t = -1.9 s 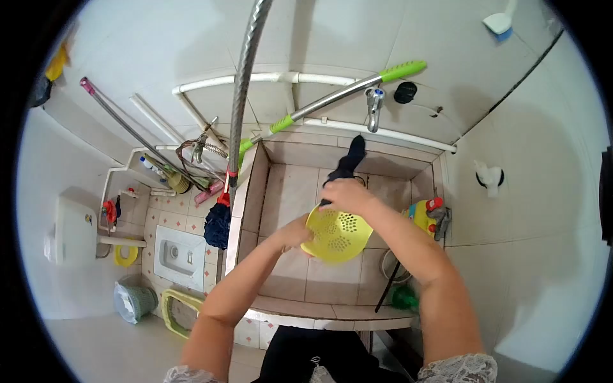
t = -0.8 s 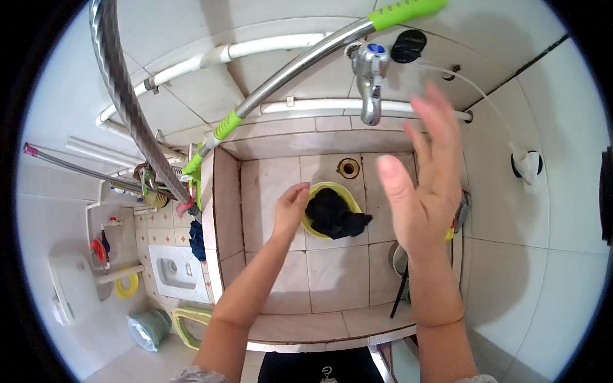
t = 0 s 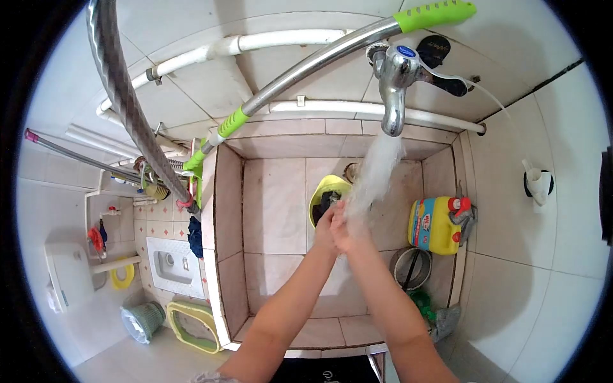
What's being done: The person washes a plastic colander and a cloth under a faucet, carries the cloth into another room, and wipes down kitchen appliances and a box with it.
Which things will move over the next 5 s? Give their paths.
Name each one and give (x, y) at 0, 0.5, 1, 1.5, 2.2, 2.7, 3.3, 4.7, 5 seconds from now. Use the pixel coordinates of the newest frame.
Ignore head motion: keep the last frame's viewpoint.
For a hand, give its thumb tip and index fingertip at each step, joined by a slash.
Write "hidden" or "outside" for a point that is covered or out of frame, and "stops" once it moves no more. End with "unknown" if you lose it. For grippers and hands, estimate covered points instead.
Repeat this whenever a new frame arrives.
yellow plastic colander: (329, 196) (320, 202) (316, 226) (321, 229) (320, 239) (321, 229) (328, 231) (286, 236) (353, 222)
dark cloth: (327, 204) (322, 231) (333, 249) (337, 259) (316, 272) (314, 266) (324, 265) (354, 271) (354, 271)
chrome faucet handle: (443, 82) (443, 82) (443, 82) hidden hidden hidden hidden (425, 90) (405, 70)
left hand: (335, 207)/(344, 204) (318, 203)/(325, 189) (301, 222)/(305, 212) (319, 229)/(323, 217) (322, 234)/(323, 221) (330, 231)/(328, 220) (334, 223)/(332, 213) (300, 256)/(300, 251) (328, 209)/(339, 212)
right hand: (347, 204)/(339, 197) (332, 220)/(336, 211) (296, 247)/(293, 239) (309, 230)/(308, 223) (331, 222)/(339, 218) (305, 239)/(311, 230) (324, 232)/(322, 218) (476, 95)/(438, 38) (435, 82)/(414, 74)

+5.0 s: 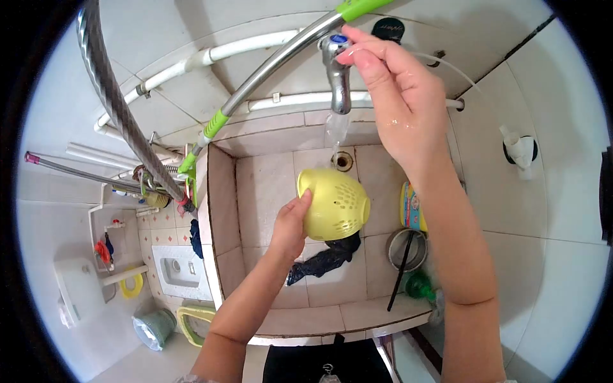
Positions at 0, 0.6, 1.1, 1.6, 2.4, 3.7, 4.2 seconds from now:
yellow plastic colander: (333, 204) (347, 192) (311, 240) (345, 190) (359, 186) (296, 195) (296, 196)
dark cloth: (329, 258) (329, 258) (329, 258) (329, 258) (329, 258) (317, 186) (323, 189)
chrome faucet handle: (347, 54) (375, 60) (375, 60) (345, 47) hidden (377, 64) (377, 64)
left hand: (308, 193)/(320, 196) (339, 169)/(343, 166) (301, 225)/(308, 229) (331, 176)/(338, 172) (362, 123)/(375, 127) (297, 204)/(294, 184) (293, 204)/(288, 186)
right hand: (361, 58)/(346, 55) (358, 217)/(367, 206) (378, 154)/(391, 122) (347, 56)/(333, 38) (349, 59)/(331, 45) (329, 167)/(337, 143) (340, 175)/(333, 172)

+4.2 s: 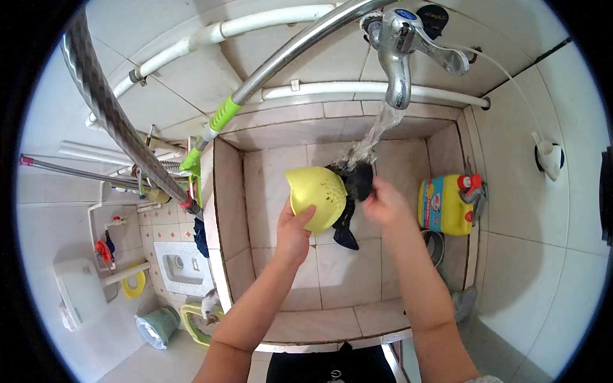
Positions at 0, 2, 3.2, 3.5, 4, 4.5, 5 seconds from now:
yellow plastic colander: (317, 197) (356, 202) (342, 188) (361, 180) (374, 154) (320, 200) (312, 212)
dark cloth: (351, 191) (373, 227) (373, 227) (373, 227) (394, 183) (379, 197) (368, 194)
left hand: (314, 207)/(308, 186) (342, 234)/(348, 212) (326, 195)/(330, 176) (355, 152)/(359, 151) (364, 149)/(368, 147) (308, 197)/(318, 191) (305, 217)/(314, 208)
right hand: (365, 175)/(358, 170) (353, 148)/(342, 163) (361, 157)/(359, 159) (369, 195)/(368, 199) (382, 186)/(386, 174) (334, 194)/(339, 172) (315, 187)/(333, 179)

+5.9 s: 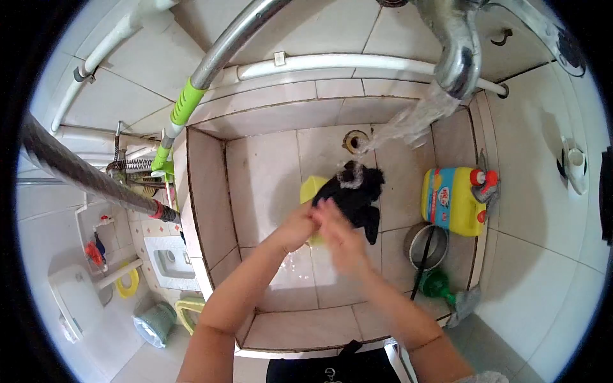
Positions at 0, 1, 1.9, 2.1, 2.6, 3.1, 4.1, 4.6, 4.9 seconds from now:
yellow plastic colander: (314, 199) (349, 181) (356, 166) (347, 158) (335, 155) (349, 165) (288, 213) (301, 203) (292, 213)
dark cloth: (352, 196) (362, 225) (362, 225) (362, 225) (362, 225) (362, 225) (336, 206) (333, 217) (332, 215)
chrome faucet handle: (546, 34) (546, 34) (483, 6) outside outside outside hidden hidden hidden
left hand: (325, 226)/(330, 213) (357, 228)/(368, 211) (360, 143)/(364, 146) (364, 160)/(361, 160) (349, 167)/(345, 160) (352, 175)/(351, 164) (269, 210)/(268, 187) (288, 196)/(289, 184) (280, 192)/(280, 181)
right hand: (329, 221)/(324, 201) (361, 192)/(347, 190) (558, 106)/(539, 16) (529, 102)/(516, 29) (334, 231)/(372, 180) (361, 173)/(337, 182) (339, 221)/(344, 213) (280, 227)/(278, 221) (288, 207)/(289, 203)

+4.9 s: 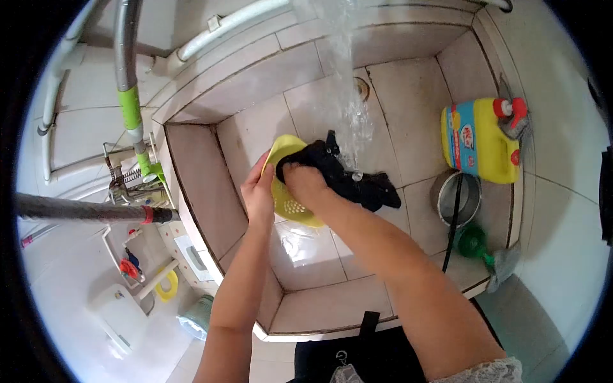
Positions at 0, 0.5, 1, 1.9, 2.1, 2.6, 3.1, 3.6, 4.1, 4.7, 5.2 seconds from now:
yellow plastic colander: (290, 184) (291, 178) (288, 169) (302, 177) (307, 177) (314, 176) (320, 169) (345, 168) (353, 155) (351, 182) (355, 166)
dark cloth: (343, 177) (344, 177) (350, 183) (357, 185) (353, 187) (362, 187) (364, 186) (375, 181) (360, 175) (374, 148) (402, 178)
left hand: (271, 164)/(270, 151) (277, 162)/(277, 148) (276, 161)/(276, 148) (284, 161)/(285, 147) (288, 164)/(289, 150) (295, 158)/(298, 143) (297, 161)/(297, 144) (323, 147)/(325, 133) (341, 134)/(339, 124) stops
right hand: (289, 177)/(291, 173) (290, 176)/(294, 173) (284, 184)/(284, 179) (299, 189)/(302, 190) (285, 165)/(283, 164) (294, 194)/(292, 193) (296, 176)/(293, 175) (308, 170)/(307, 164) (359, 143)/(336, 137) (347, 160)/(339, 153) (333, 144)/(323, 139)

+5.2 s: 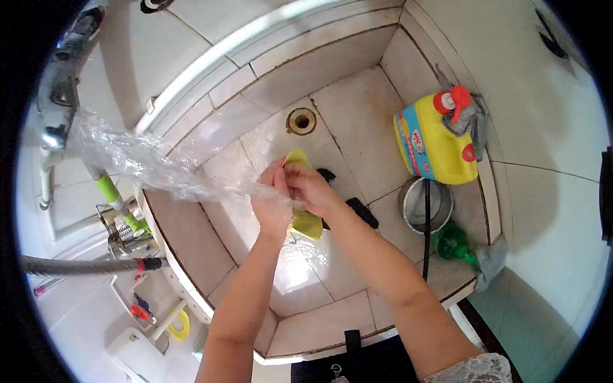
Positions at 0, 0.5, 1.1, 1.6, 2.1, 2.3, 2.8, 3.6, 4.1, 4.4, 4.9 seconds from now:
yellow plastic colander: (303, 199) (303, 195) (302, 192) (301, 185) (303, 189) (249, 214) (183, 269) (263, 180) (287, 162) (290, 159) (274, 182)
dark cloth: (345, 203) (339, 200) (327, 200) (316, 218) (341, 202) (330, 233) (333, 230) (333, 230) (333, 230) (333, 230) (323, 229)
left hand: (282, 170)/(282, 162) (283, 169)/(282, 161) (281, 174)/(282, 166) (282, 171)/(282, 164) (285, 190)/(283, 167) (223, 218)/(214, 196) (165, 275)/(150, 257) (240, 187)/(226, 174) (315, 129)/(315, 131) (322, 178)/(318, 170) (297, 224)/(303, 202)
right hand: (281, 181)/(273, 178) (281, 186)/(274, 181) (288, 219)/(286, 213) (297, 204)/(288, 196) (314, 192)/(321, 170) (338, 212)/(338, 201) (259, 165)/(267, 152) (265, 216)/(264, 210) (207, 349)/(184, 334) (330, 178)/(332, 160) (350, 182)/(354, 175)

